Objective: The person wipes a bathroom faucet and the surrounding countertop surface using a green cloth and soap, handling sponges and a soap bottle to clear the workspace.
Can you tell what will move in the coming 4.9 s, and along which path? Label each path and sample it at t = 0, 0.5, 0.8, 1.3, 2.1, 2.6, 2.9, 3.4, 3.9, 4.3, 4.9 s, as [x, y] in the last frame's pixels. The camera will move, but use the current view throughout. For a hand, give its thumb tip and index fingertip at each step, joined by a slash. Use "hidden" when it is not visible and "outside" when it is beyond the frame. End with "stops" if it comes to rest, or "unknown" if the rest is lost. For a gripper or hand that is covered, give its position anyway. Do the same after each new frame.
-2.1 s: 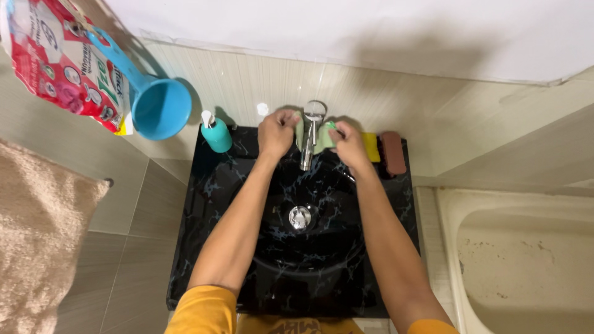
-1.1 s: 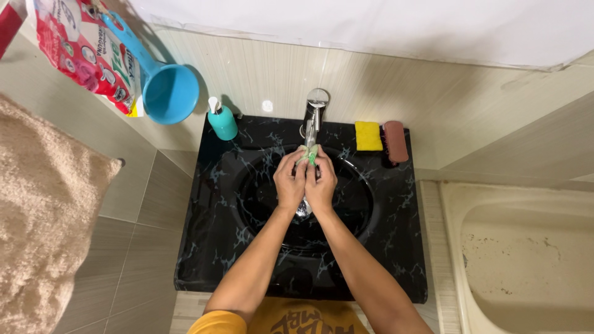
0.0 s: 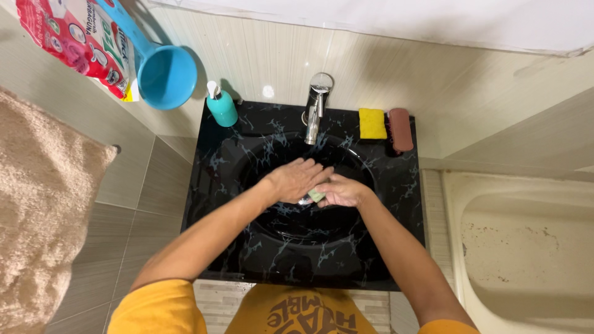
light green cloth: [316, 195] [319, 186] [320, 181] [322, 172] [318, 181] [315, 186] [322, 191] [326, 191] [342, 181] [349, 189] [347, 183]
left hand: [309, 188]/[329, 165] [310, 182]/[306, 175] [323, 189]/[310, 188] [317, 186]/[314, 165] [306, 146]/[313, 163] [312, 179]/[308, 170] [313, 181]/[313, 167] [315, 194]/[318, 183] [315, 191]/[325, 183] [349, 183]/[346, 179] [346, 171]/[333, 175]
right hand: [315, 183]/[311, 181] [316, 174]/[318, 168] [316, 175]/[317, 168] [320, 184]/[319, 172] [298, 193]/[303, 193] [324, 194]/[324, 185] [336, 190]/[335, 188] [348, 178]/[344, 176] [357, 146]/[352, 138] [348, 172]/[352, 162] [361, 190]/[363, 188]

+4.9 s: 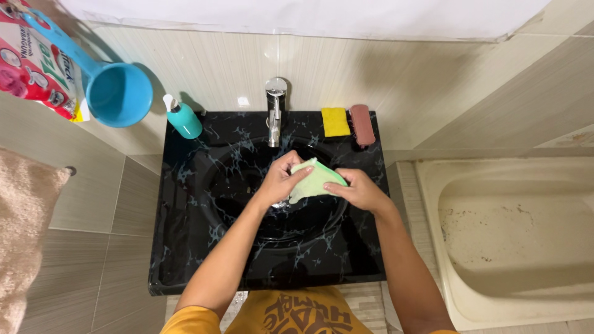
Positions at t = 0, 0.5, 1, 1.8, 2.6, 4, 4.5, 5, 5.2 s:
light green cloth: [314, 180] [331, 171] [351, 168] [367, 219] [356, 228] [359, 225] [356, 229] [357, 214] [356, 211]
left hand: [310, 168]/[299, 174] [321, 159]/[323, 169] [327, 160]/[326, 166] [339, 232]/[341, 224] [341, 247]/[333, 236] [337, 252]/[334, 242] [326, 261]/[332, 250] [341, 195]/[341, 187] [344, 199]/[337, 190]
right hand: [328, 185]/[330, 183] [350, 166]/[345, 158] [367, 156]/[361, 155] [380, 235]/[377, 230] [370, 242]/[372, 237] [366, 252]/[371, 246] [362, 271]/[367, 259] [376, 208]/[377, 199] [368, 202]/[370, 192]

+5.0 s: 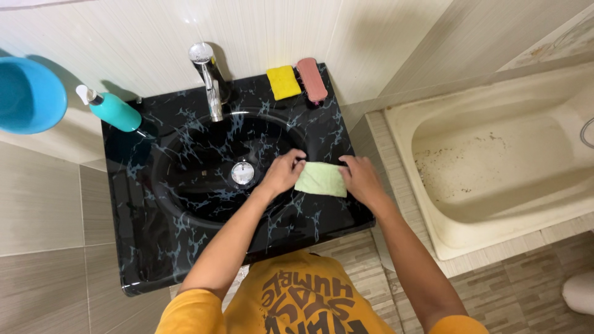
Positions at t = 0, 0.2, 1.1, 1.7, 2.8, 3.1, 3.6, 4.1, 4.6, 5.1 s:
light green cloth: [321, 179] [319, 177] [310, 152] [311, 148] [316, 162] [316, 162] [316, 162] [326, 156] [310, 109] [248, 91]
yellow sponge: [283, 83] [283, 83] [283, 83] [291, 86] [180, 103] stops
pink scrub brush: [312, 80] [312, 80] [312, 80] [312, 80] [305, 77] [285, 91] [212, 153] [149, 128] [143, 121] [145, 122]
left hand: [304, 163]/[304, 155] [309, 166]/[301, 159] [273, 125]/[268, 114] [290, 95]/[282, 102] [173, 116]/[173, 101] [175, 123]/[173, 108] [222, 159]/[214, 157] [149, 134]/[139, 127] [144, 137]/[133, 139] [158, 174]/[151, 171]
right hand: [341, 169]/[341, 160] [332, 165]/[332, 154] [309, 166]/[312, 149] [309, 162]/[315, 142] [306, 100]/[310, 80] [286, 116]/[295, 101] [221, 182]/[227, 166] [290, 161]/[292, 146] [308, 123]/[317, 102] [243, 98]/[242, 77]

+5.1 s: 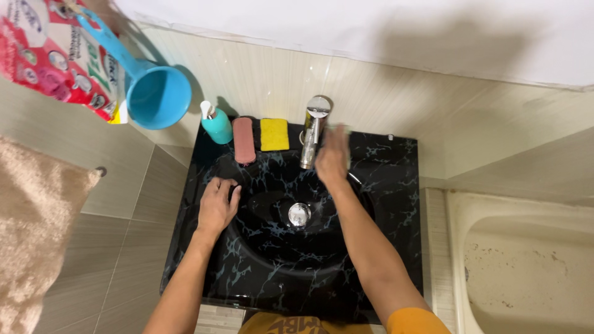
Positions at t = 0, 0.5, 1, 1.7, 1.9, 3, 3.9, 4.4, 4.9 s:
light green cloth: [340, 142] [368, 143] [405, 156] [300, 167] [310, 160] [338, 218] [311, 187] [319, 175] hidden
left hand: [238, 189]/[233, 183] [241, 191]/[237, 182] [241, 188]/[239, 182] [297, 184]/[304, 172] [293, 179]/[300, 165] [331, 218]/[334, 211] [301, 188]/[307, 183] [303, 184]/[308, 180] [250, 226]/[250, 219]
right hand: [329, 144]/[337, 126] [352, 153]/[360, 134] [391, 171]/[402, 151] [322, 186]/[304, 177] [322, 174]/[310, 168] [339, 229]/[335, 222] [313, 201]/[320, 185] [309, 187]/[321, 175] [265, 223]/[258, 211]

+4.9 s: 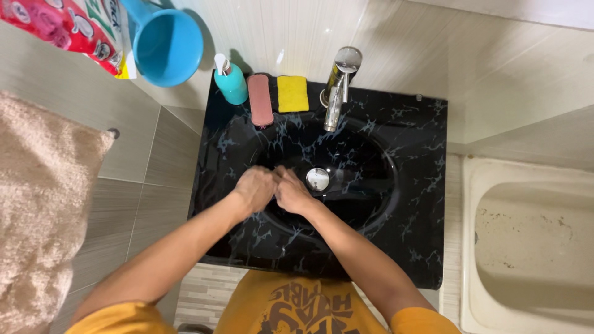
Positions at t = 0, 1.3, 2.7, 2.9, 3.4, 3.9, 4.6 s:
light green cloth: hidden [294, 187] [327, 185] [326, 185] [336, 174] [299, 161] [332, 190]
left hand: [264, 193]/[263, 187] [296, 217]/[290, 203] [278, 168]/[286, 161] [291, 170]/[299, 162] [299, 170]/[306, 159] [275, 162]/[283, 151] [271, 174]/[278, 162]
right hand: [278, 191]/[271, 178] [305, 214]/[301, 198] [335, 188]/[330, 177] [326, 190]/[329, 176] [343, 181]/[340, 173] [308, 164]/[299, 154] [332, 197]/[331, 188]

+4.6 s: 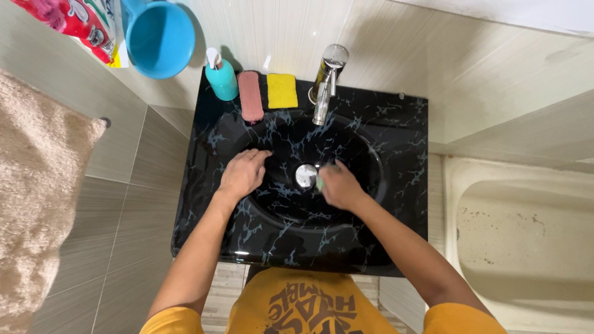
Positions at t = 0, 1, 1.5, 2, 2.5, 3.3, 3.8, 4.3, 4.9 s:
light green cloth: [321, 181] [308, 196] [295, 161] [281, 128] [308, 155] [282, 167] [286, 158] [288, 183] [317, 170]
left hand: [262, 165]/[269, 153] [302, 191]/[307, 175] [309, 160]/[301, 155] [234, 163]/[230, 149] [228, 165]/[226, 149] [229, 163]/[225, 148] [229, 163]/[223, 148] [282, 175]/[279, 170] [254, 168]/[250, 155]
right hand: [322, 187]/[321, 179] [314, 162]/[299, 189] [315, 139]/[313, 156] [282, 138]/[285, 124] [317, 166]/[311, 154] [289, 163]/[281, 152] [291, 157]/[289, 140] [296, 181]/[291, 164] [324, 163]/[323, 163]

